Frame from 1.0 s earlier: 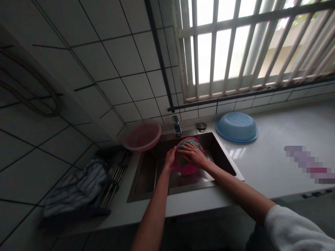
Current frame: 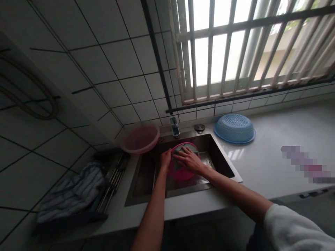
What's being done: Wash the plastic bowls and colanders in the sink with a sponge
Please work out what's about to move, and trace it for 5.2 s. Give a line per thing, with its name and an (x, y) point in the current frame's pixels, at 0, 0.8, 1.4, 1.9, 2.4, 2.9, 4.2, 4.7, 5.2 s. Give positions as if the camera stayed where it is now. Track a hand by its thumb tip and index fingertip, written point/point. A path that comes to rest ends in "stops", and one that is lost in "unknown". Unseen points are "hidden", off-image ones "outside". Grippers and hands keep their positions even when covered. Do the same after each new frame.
right hand: (179, 163)/(173, 157) (181, 159)/(175, 153) (180, 160)/(174, 155) (181, 160)/(174, 155) (179, 163)/(171, 160) (181, 158)/(176, 153) (183, 156)/(178, 150) (180, 161)/(174, 156) (178, 164)/(171, 159)

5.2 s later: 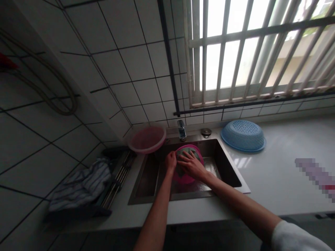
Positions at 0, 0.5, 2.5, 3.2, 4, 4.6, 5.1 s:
green sponge cloth: (185, 158) (191, 153) (195, 152) (188, 154) (190, 152) (196, 148) (194, 144)
right hand: (183, 166)/(176, 161) (190, 157)/(186, 151) (196, 150)/(194, 145) (185, 166)/(178, 160) (193, 154)/(190, 147) (199, 149)/(194, 141) (198, 153)/(189, 145)

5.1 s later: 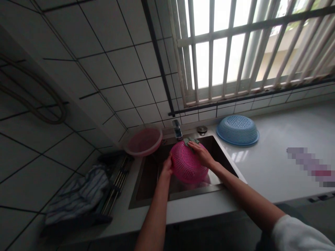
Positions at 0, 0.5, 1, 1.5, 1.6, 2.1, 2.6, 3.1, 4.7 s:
bright pink colander: (189, 162) (188, 160) (190, 161) (187, 164) (188, 162) (188, 162) (188, 161) (187, 162) (140, 138)
green sponge cloth: (190, 143) (180, 149) (190, 150) (184, 156) (190, 150) (180, 151) (185, 146) (186, 148) (196, 154)
left hand: (172, 151)/(175, 155) (170, 147)/(176, 155) (178, 149)/(181, 155) (175, 150)/(177, 158) (176, 150)/(177, 158) (174, 151)/(178, 154) (176, 150)/(178, 156) (175, 150)/(177, 155) (173, 146)/(169, 140)
right hand: (195, 151)/(186, 144) (180, 161)/(172, 162) (191, 147)/(187, 143) (184, 155)/(181, 149) (192, 148)/(189, 144) (178, 165)/(171, 163) (181, 161)/(174, 158) (185, 155)/(180, 151) (193, 147)/(193, 146)

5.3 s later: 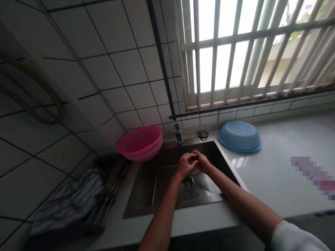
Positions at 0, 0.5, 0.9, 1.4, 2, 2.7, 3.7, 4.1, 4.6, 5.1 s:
green sponge cloth: (194, 159) hidden hidden hidden hidden (288, 134) (201, 153) (200, 152) (201, 152) (197, 153)
blue colander: (240, 135) (240, 135) (240, 135) (240, 136) (246, 128) (249, 107) (186, 164) (187, 163) (188, 163) (187, 168)
left hand: (197, 161)/(198, 157) (160, 154)/(154, 145) (157, 153)/(154, 148) (157, 153)/(152, 148) (179, 162)/(180, 165) (171, 158)/(171, 157) (173, 141)/(175, 129) (174, 141)/(180, 128) (178, 128)/(180, 126) (172, 150)/(172, 147)

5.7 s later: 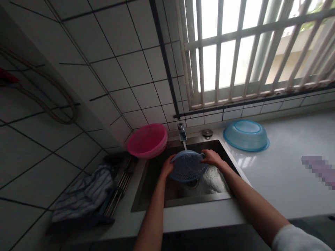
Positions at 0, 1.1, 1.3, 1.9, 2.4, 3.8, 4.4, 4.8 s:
blue colander: (188, 166) (188, 169) (189, 165) (190, 164) (191, 167) (193, 167) (189, 174) (193, 177)
left hand: (177, 160)/(178, 155) (176, 159)/(179, 153) (179, 160)/(178, 151) (179, 159)/(178, 151) (181, 159)/(181, 150) (190, 159)/(185, 147) (179, 163)/(181, 158) (184, 166)/(186, 160)
right hand: (201, 160)/(201, 155) (199, 161)/(198, 156) (202, 155)/(200, 153) (203, 155)/(201, 153) (200, 155)/(199, 153) (200, 154)/(198, 153) (204, 139)/(207, 148) (201, 141)/(206, 149)

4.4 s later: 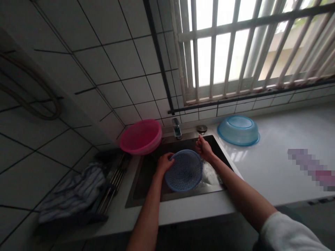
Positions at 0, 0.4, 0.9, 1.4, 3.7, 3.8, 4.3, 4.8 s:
green sponge cloth: (194, 150) (193, 153) (191, 157) (200, 172) (190, 162) (189, 165) (186, 169) (185, 175)
blue colander: (184, 170) (187, 172) (185, 169) (185, 164) (194, 155) (196, 156) (193, 158) (193, 163)
left hand: (173, 159)/(176, 155) (178, 163)/(180, 156) (177, 156)/(175, 154) (176, 151)/(177, 152) (180, 154)/(181, 152) (181, 154)/(182, 152) (174, 147)/(178, 154) (177, 152)/(176, 158)
right hand: (198, 135)/(201, 144) (195, 137)/(200, 145) (190, 160)/(187, 159) (195, 163)/(195, 164) (190, 144)/(186, 156) (188, 148)/(185, 158) (182, 162)/(186, 164) (188, 183)/(191, 178)

